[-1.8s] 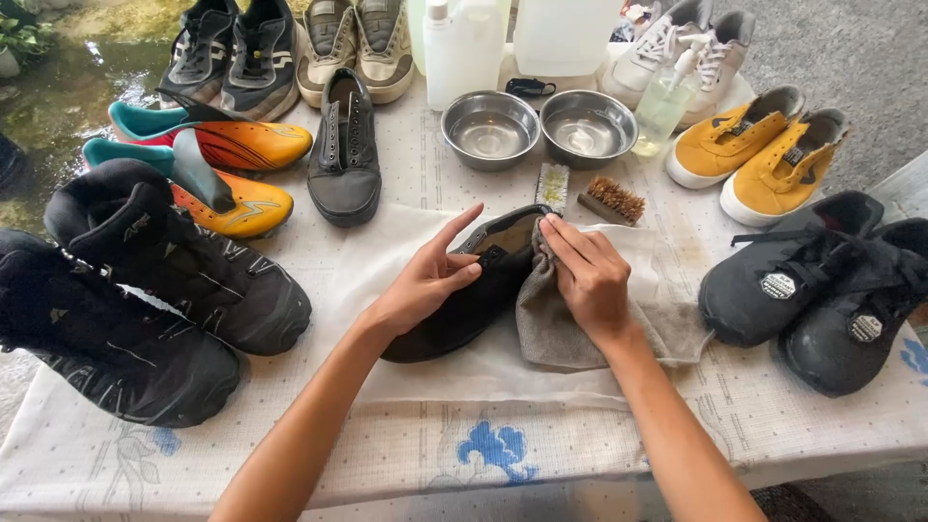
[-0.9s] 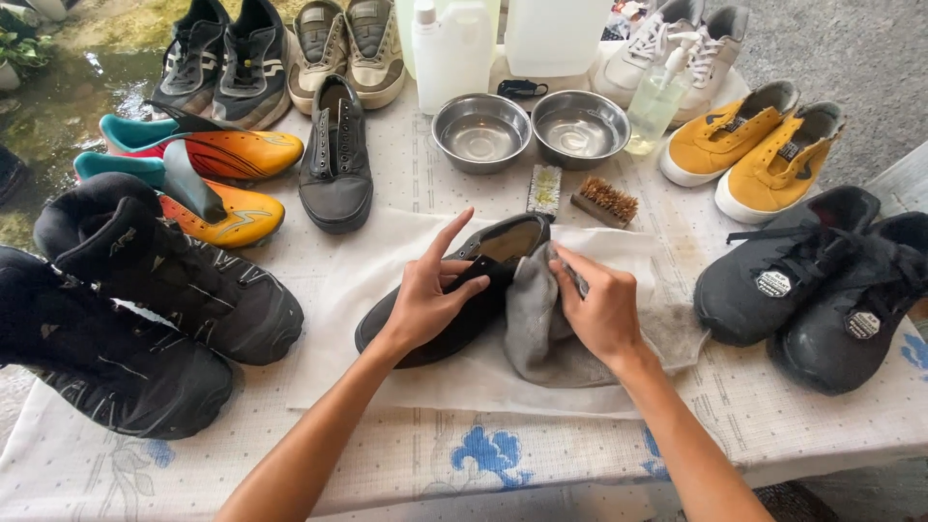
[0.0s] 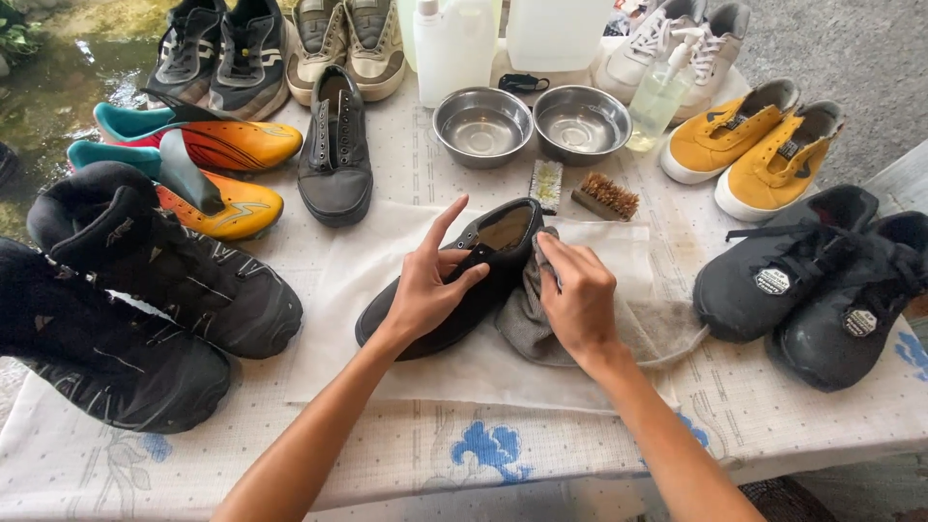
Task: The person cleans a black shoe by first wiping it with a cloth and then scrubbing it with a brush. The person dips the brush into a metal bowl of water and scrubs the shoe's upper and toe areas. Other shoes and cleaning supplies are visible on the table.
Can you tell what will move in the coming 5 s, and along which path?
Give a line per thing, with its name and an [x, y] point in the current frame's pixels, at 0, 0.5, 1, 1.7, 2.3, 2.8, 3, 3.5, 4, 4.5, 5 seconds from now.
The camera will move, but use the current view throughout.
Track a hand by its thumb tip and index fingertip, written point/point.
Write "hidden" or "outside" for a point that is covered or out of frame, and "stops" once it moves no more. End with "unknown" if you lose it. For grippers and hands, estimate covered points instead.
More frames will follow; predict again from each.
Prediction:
black laceless canvas sneaker: [454, 283] [452, 282] [452, 281] [449, 289] [449, 288] [450, 289] [451, 285] [441, 291] [443, 285] [439, 291] [436, 288]
gray wiping cloth: [587, 312] [578, 314] [595, 331] [586, 328] [577, 331] [581, 329] [585, 335] [566, 323] [568, 332] [542, 308] [551, 337]
left hand: [477, 267]/[458, 199] [476, 264]/[457, 201] [474, 260]/[457, 197] [442, 240]/[456, 199] [443, 239]/[458, 201] [440, 241]/[457, 209] [430, 232]/[453, 203] [424, 240]/[456, 211] [411, 237]/[460, 195] [432, 241]/[454, 210] [421, 236]/[443, 183]
right hand: [543, 267]/[535, 237] [556, 252]/[555, 233] [490, 310]/[480, 284] [487, 290]/[480, 265] [480, 294]/[467, 274] [492, 296]/[484, 270] [469, 320]/[460, 290] [501, 268]/[495, 242] [439, 321]/[420, 309] [557, 243]/[562, 206] [432, 313]/[430, 275]

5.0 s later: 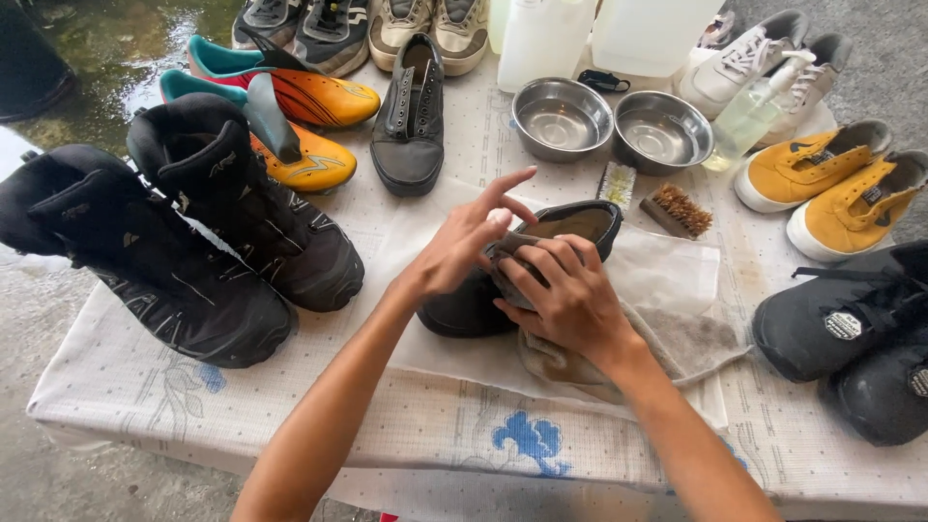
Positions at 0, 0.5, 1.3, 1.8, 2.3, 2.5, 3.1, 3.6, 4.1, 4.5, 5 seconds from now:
gray wiping cloth: [616, 341] [601, 337] [579, 345] [756, 283] [686, 308] [655, 319] [679, 333] [680, 331] [677, 319] [671, 316] [683, 322]
left hand: [512, 219]/[533, 169] [475, 198]/[502, 157] [489, 212]/[512, 166] [540, 263]/[541, 188] [541, 263]/[544, 186] [551, 258]/[546, 188] [545, 248]/[545, 190] [543, 248]/[543, 192] [543, 249]/[543, 194] [542, 251]/[544, 194] [542, 257]/[543, 195]
right hand: [496, 297]/[503, 259] [503, 263]/[529, 265] [512, 248]/[514, 262] [927, 181]/[876, 173] unknown

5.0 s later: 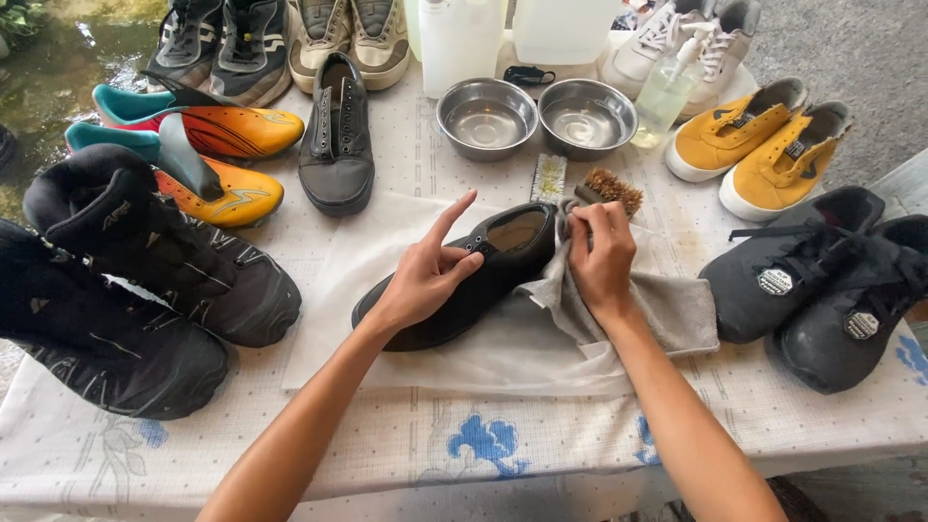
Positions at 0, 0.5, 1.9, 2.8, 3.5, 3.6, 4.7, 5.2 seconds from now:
gray wiping cloth: [624, 302] [620, 300] [607, 321] [595, 321] [588, 321] [587, 322] [572, 323] [587, 320]
left hand: [477, 259]/[469, 198] [477, 260]/[472, 200] [475, 253]/[478, 202] [448, 279]/[493, 214] [449, 274]/[491, 220] [449, 274]/[491, 220] [459, 284]/[488, 208] [457, 254]/[474, 208]
right hand: [569, 215]/[571, 217] [580, 214]/[574, 198] [502, 280]/[495, 268] [483, 290]/[475, 280] [454, 335]/[445, 326] [457, 328]/[446, 320] [508, 262]/[504, 242] [466, 317]/[454, 301]

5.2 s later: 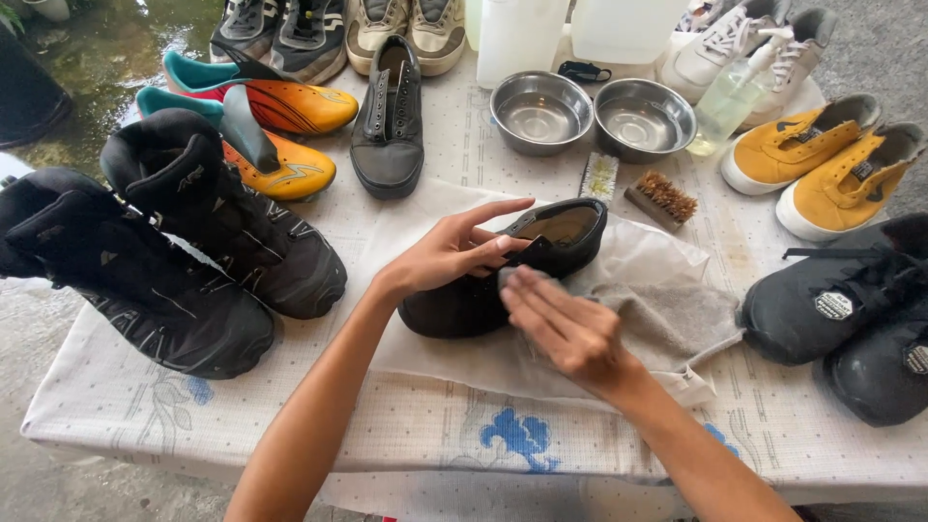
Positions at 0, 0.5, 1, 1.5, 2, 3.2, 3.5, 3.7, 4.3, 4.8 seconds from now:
gray wiping cloth: [645, 325] [639, 328] [641, 323] [681, 300] [836, 375] [818, 341] stops
wooden brush with brown bristles: [660, 200] [660, 200] [660, 200] [660, 200] [660, 200] [638, 73] [541, 81] [536, 91] [522, 103] [532, 84]
left hand: [511, 245]/[529, 201] [491, 235]/[523, 193] [477, 240]/[518, 191] [501, 262]/[516, 196] [514, 287]/[535, 209] [445, 219]/[449, 180] [432, 218]/[427, 183] [433, 220]/[425, 182] [436, 227]/[434, 192] [438, 231]/[438, 195]
right hand: [513, 309]/[503, 292] [481, 329]/[472, 314] [510, 297]/[502, 276] [764, 256]/[753, 225] [830, 296]/[842, 276] [658, 72]/[673, 35] [543, 80]/[547, 58] [535, 94]/[541, 66] [524, 114]/[530, 92] [532, 104]/[534, 69]

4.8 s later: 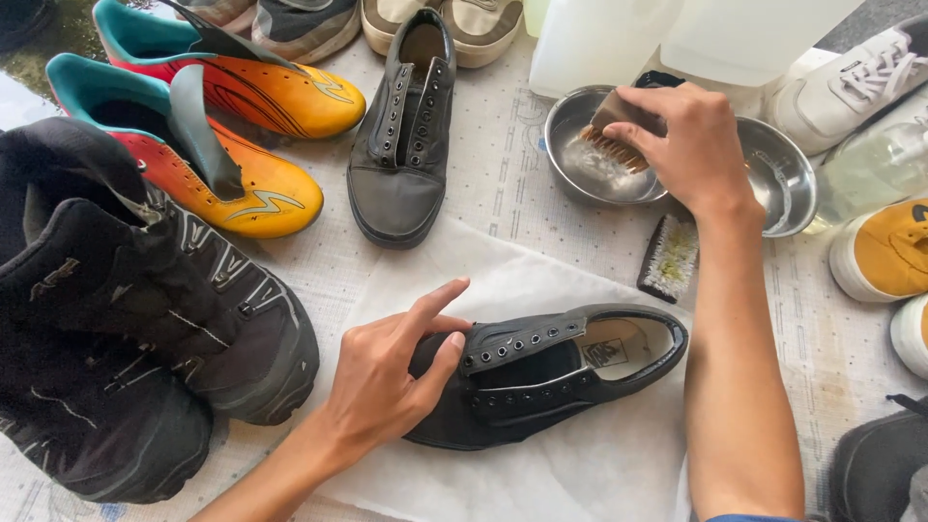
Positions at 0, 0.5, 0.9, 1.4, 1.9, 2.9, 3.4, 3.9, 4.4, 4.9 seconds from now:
wooden brush with brown bristles: [621, 128] [636, 112] [628, 113] [627, 124] [625, 125] [679, 81] [715, 52] [624, 110] [631, 110] [632, 118]
left hand: [455, 334]/[463, 283] [460, 343]/[469, 292] [504, 378]/[494, 331] [515, 402]/[519, 377] [514, 399]/[522, 381] [520, 410]/[519, 375] [511, 404]/[515, 376] [433, 362]/[454, 333] [434, 339]/[458, 296] [447, 351]/[487, 303]
right hand: [606, 136]/[619, 88] [620, 121]/[638, 72] [619, 120]/[634, 69] [624, 110]/[630, 73] [627, 99]/[629, 65] [616, 69]/[644, 60] [640, 47]/[684, 9] [612, 103]/[637, 80] [622, 106]/[645, 87] [618, 99]/[647, 84]

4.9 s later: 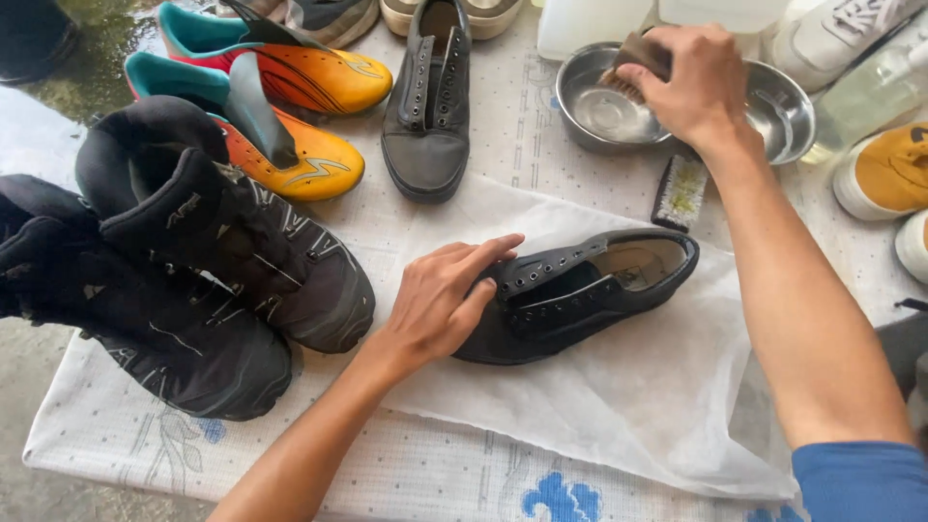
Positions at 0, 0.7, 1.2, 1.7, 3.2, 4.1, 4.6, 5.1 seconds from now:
black laceless canvas sneaker: [568, 299] [578, 296] [579, 297] [569, 293] [590, 292] [583, 293] [669, 258] [669, 258]
wooden brush with brown bristles: [635, 65] [630, 72] [650, 61] [650, 60] [666, 15] [663, 27] [656, 48] [650, 49]
left hand: [488, 284]/[519, 241] [628, 337]/[685, 276] [613, 264]/[707, 236] [610, 297]/[680, 232] [597, 277]/[713, 238] [631, 262]/[645, 228] [693, 292]/[634, 388] [651, 391]/[656, 447]
right hand: [622, 58]/[647, 43] [611, 81]/[642, 59] [632, 58]/[668, 48] [630, 56]/[671, 68] [649, 30]/outside [653, 30]/[680, 1] [646, 45]/[682, 12] [638, 45]/[671, 17]

